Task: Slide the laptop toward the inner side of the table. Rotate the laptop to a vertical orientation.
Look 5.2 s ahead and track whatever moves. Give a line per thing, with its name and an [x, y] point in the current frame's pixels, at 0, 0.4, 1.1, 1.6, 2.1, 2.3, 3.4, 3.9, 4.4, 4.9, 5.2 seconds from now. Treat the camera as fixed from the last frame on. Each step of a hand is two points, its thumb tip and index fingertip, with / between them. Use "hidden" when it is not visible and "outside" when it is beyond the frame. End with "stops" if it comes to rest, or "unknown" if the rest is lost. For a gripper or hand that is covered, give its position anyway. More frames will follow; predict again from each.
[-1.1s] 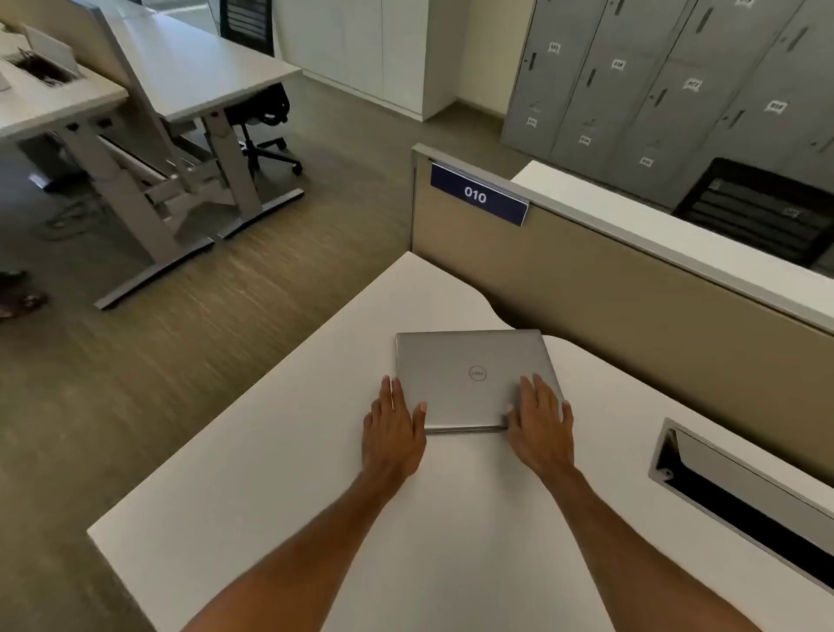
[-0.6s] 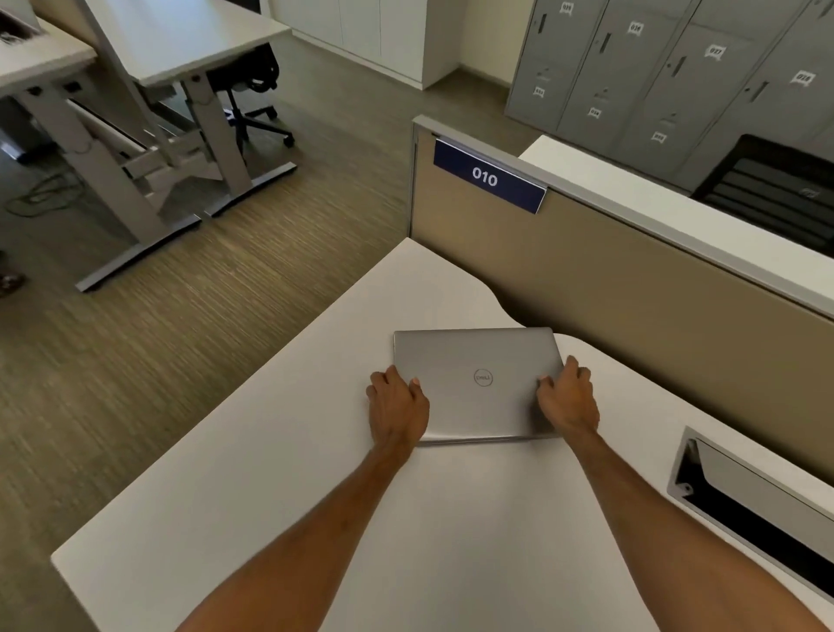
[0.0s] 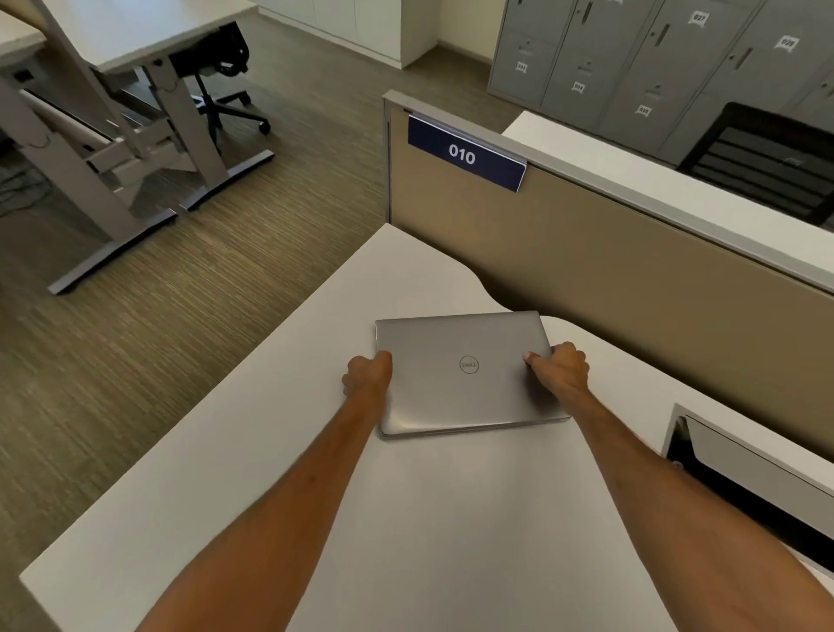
silver Dell laptop: [469, 367] [467, 384] [525, 519] outside outside outside outside outside outside outside outside
left hand: [386, 357]/[376, 367] [380, 379]/[380, 386] [413, 499]/[413, 502] outside outside outside outside outside outside outside outside
right hand: [525, 353]/[553, 356] [529, 367]/[555, 367] [611, 512]/[640, 505] outside outside outside outside outside outside outside outside

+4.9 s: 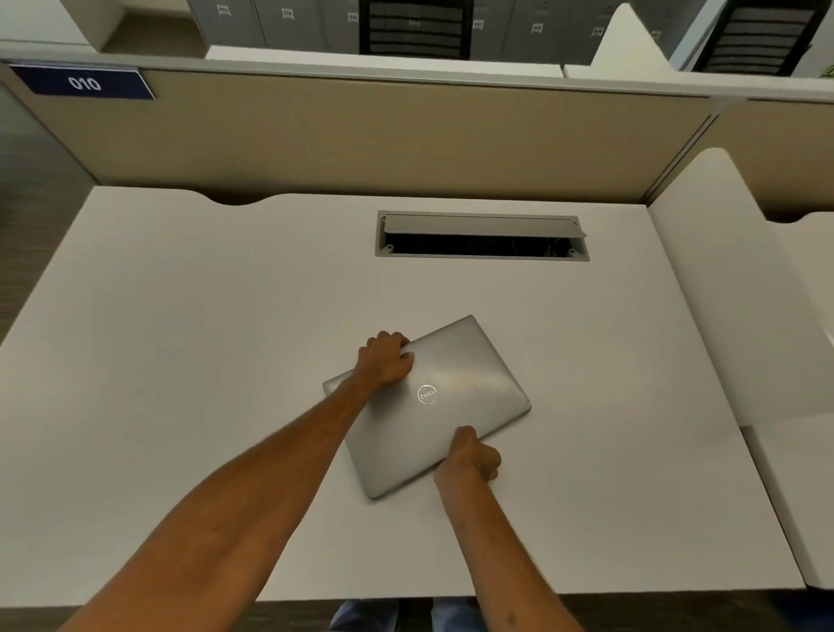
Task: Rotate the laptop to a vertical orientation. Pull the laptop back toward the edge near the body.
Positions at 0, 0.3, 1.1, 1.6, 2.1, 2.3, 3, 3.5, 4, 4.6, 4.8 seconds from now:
silver Dell laptop: [427, 397] [425, 400] [415, 400] [406, 408] [406, 407] [407, 407] [409, 409] [414, 428] [426, 438] [440, 447] [438, 448]
left hand: [408, 354]/[403, 344] [399, 356]/[390, 356] [365, 402]/[350, 406] [364, 427]/[351, 434] [362, 357]/[354, 336] [365, 337]/[360, 322] [374, 338]/[363, 337] [345, 373]/[340, 380] [338, 418]/[342, 422] [353, 432]/[350, 429] [349, 436]/[348, 433]
right hand: [457, 435]/[464, 450] [461, 422]/[461, 432] [451, 377]/[459, 376] [441, 373]/[444, 371] [452, 425]/[487, 410] [447, 456]/[491, 465] [459, 461]/[479, 482] [482, 447]/[482, 457] [494, 424]/[508, 430] [512, 429]/[521, 429] [509, 430]/[517, 428]

